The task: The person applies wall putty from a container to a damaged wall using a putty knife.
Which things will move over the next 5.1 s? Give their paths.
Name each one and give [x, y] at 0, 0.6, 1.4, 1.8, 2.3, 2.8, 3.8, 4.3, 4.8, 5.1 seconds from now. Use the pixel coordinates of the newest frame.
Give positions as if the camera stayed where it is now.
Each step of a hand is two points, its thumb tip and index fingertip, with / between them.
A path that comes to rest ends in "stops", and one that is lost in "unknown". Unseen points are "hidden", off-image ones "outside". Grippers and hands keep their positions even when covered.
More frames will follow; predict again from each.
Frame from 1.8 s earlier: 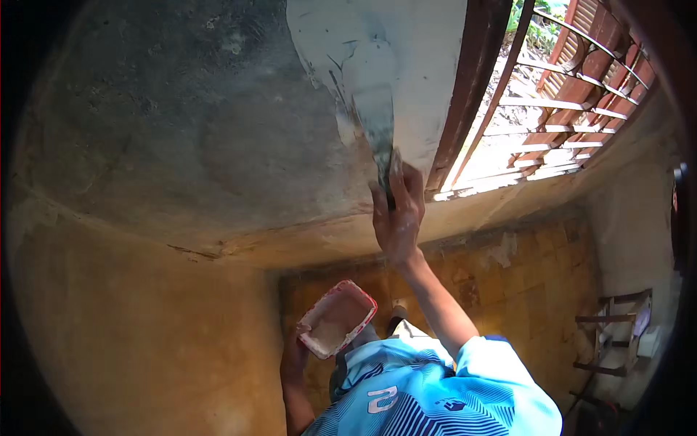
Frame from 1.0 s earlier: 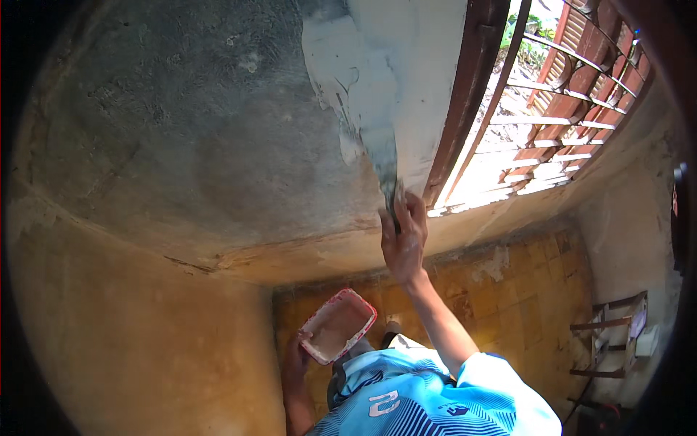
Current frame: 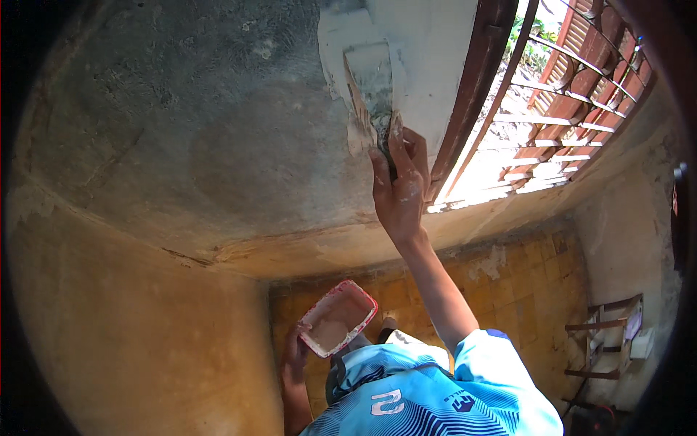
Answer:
putty knife with green handle: [380, 122] [392, 110] [377, 201] [393, 258] [401, 304] [339, 262] [318, 261] [371, 283] [390, 228] [406, 215]
red plastic putty container: [338, 318] [338, 319] [335, 320] [329, 291] [312, 247] [311, 253] [312, 256] [300, 267] [273, 278] [271, 276]
left hand: [298, 327]/[304, 327] [298, 326]/[304, 326] [295, 329]/[303, 321] [288, 295]/[300, 285] [281, 251]/[295, 243] [306, 267]/[292, 235] [315, 267]/[300, 237] [281, 261]/[285, 254] [248, 275]/[254, 275] [246, 271]/[252, 272]
right hand: [377, 154]/[386, 127] [390, 149]/[400, 120] [379, 223]/[384, 205] [411, 273]/[396, 259] [411, 321]/[411, 300] [346, 279]/[353, 283] [322, 279]/[325, 275] [389, 282]/[378, 283] [385, 240]/[392, 231] [396, 225]/[404, 217]

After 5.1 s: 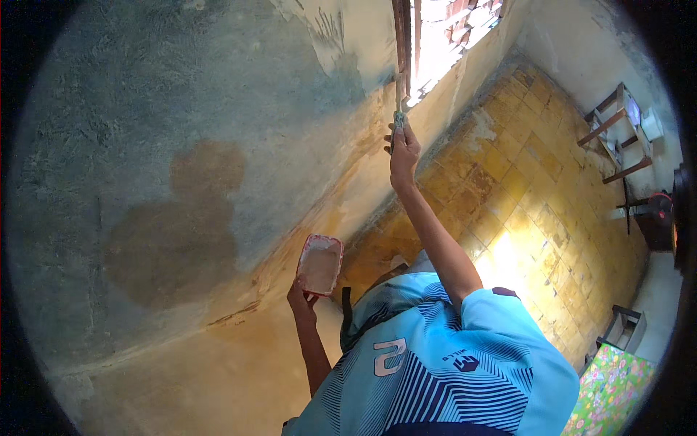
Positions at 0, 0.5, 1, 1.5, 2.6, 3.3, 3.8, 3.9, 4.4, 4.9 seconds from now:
putty knife with green handle: [399, 116] [372, 113] [396, 108] [371, 105] [370, 139] [349, 176] [333, 63] [327, 59] [254, 131] [407, 61]
red plastic putty container: [319, 265] [319, 263] [317, 259] [316, 266] [321, 258] [322, 260] [328, 260] [327, 261] [326, 262] [337, 251]
left hand: [295, 279]/[299, 276] [295, 277]/[298, 274] [292, 274]/[296, 269] [292, 281]/[296, 278] [298, 271]/[300, 267] [297, 275]/[301, 271] [307, 274]/[309, 269] [305, 274]/[307, 270] [304, 270]/[308, 266] [313, 266]/[320, 262]
right hand: [398, 129]/[397, 119] [362, 124]/[359, 128] [386, 118]/[382, 121] [361, 117]/[358, 122] [361, 160]/[360, 158] [343, 202]/[342, 195] [318, 89]/[323, 86] [307, 86]/[313, 83] [240, 176]/[253, 167] [407, 99]/[408, 67]

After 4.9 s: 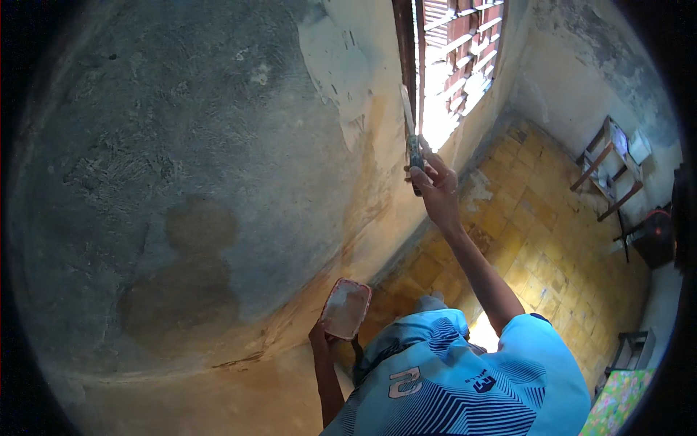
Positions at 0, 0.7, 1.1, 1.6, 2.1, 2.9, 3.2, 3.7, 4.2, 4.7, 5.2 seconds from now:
putty knife with green handle: [412, 140] [370, 153] [384, 164] [443, 188] [439, 221] [439, 222] [434, 219] [446, 155] [416, 145] [395, 191] [354, 184]
red plastic putty container: [344, 308] [364, 284] [371, 273] [392, 232] [413, 224] [414, 223] [415, 221] [378, 256] [364, 279] [331, 306] [317, 316]
left hand: [322, 321]/[327, 317] [344, 306]/[347, 298] [353, 299]/[351, 285] [380, 257]/[365, 243] [419, 260]/[385, 241] [416, 258]/[392, 242] [413, 251]/[387, 239] [380, 284]/[371, 269] [353, 306]/[351, 291] [313, 329]/[320, 313] [298, 335]/[307, 321]
right hand: [411, 173]/[412, 145] [379, 178]/[377, 162] [400, 185]/[392, 167] [468, 180]/[448, 182] [456, 208]/[450, 212] [453, 208]/[443, 210] [446, 207]/[435, 207] [468, 156]/[448, 159] [440, 170]/[426, 142] [396, 212]/[395, 196] [336, 204]/[344, 194]

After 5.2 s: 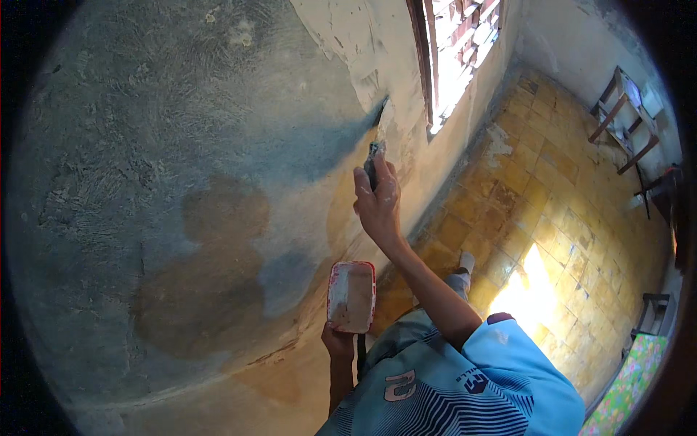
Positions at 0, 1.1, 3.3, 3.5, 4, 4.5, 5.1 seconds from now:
putty knife with green handle: [376, 149] [352, 179] [350, 167] [343, 191] [327, 188] [339, 165] [341, 174]
red plastic putty container: [351, 296] [347, 304] hidden [347, 310] stops
right hand: [358, 174]/[366, 162] [338, 210]/[345, 200] [337, 194]/[343, 185] [333, 219]/[340, 208] [313, 224]/[321, 210] [320, 201]/[326, 192] [324, 209]/[329, 204]

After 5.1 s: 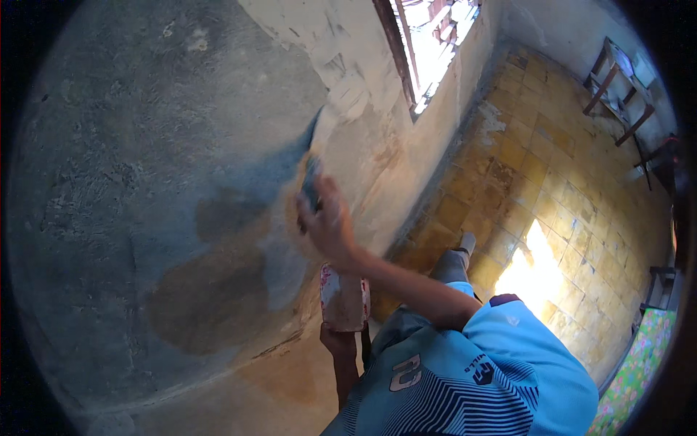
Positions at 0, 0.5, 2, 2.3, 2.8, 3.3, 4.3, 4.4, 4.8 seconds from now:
putty knife with green handle: [314, 162] [347, 144] [317, 187] [325, 147] [351, 141] [303, 221] [359, 149] [355, 157] [343, 188]
red plastic putty container: [344, 298] [345, 295] [338, 302] [341, 295] [338, 297] [336, 312] [340, 297] stops
right hand: [300, 198]/[305, 193] [333, 172]/[334, 165] [310, 217]/[314, 209] [311, 181]/[314, 173] [341, 163]/[340, 163] [299, 252]/[302, 235] [356, 170]/[353, 168] [345, 184]/[344, 179] [334, 219]/[335, 215]

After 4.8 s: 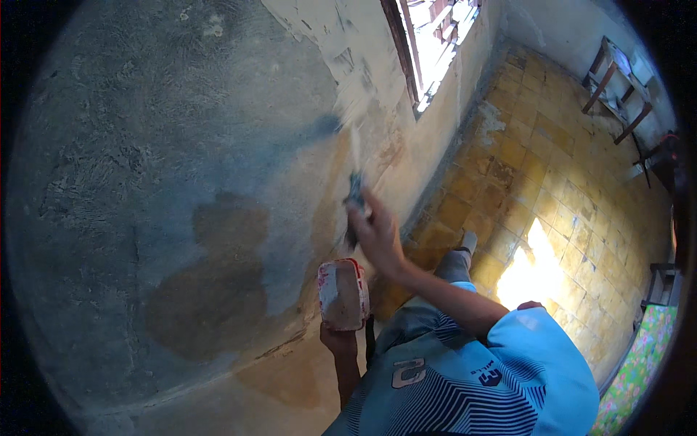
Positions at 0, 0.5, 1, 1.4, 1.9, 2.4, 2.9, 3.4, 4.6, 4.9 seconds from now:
putty knife with green handle: [356, 180] [301, 230] [418, 231] [455, 226] [468, 167] [465, 179] [462, 188] [404, 143] [315, 218] [382, 144]
red plastic putty container: [343, 294] [351, 290] [366, 244] [388, 226] [401, 201] [426, 203] [407, 227] [383, 268] [362, 277] [359, 277]
left hand: [327, 322]/[329, 303] [326, 322]/[330, 304] [334, 267]/[347, 260] [353, 245]/[365, 238] [387, 221]/[370, 209] [436, 210]/[397, 204] [395, 238]/[381, 236] [361, 287]/[369, 285] [331, 292]/[338, 289] [333, 290]/[339, 287]
right hand: [347, 210]/[347, 207] [302, 256]/[301, 241] [439, 247]/[430, 243] [477, 241]/[467, 236] [493, 171]/[475, 164] [460, 194]/[463, 198] [469, 169]/[464, 183] [414, 153]/[402, 146] [312, 234]/[316, 226] [371, 156]/[366, 156]

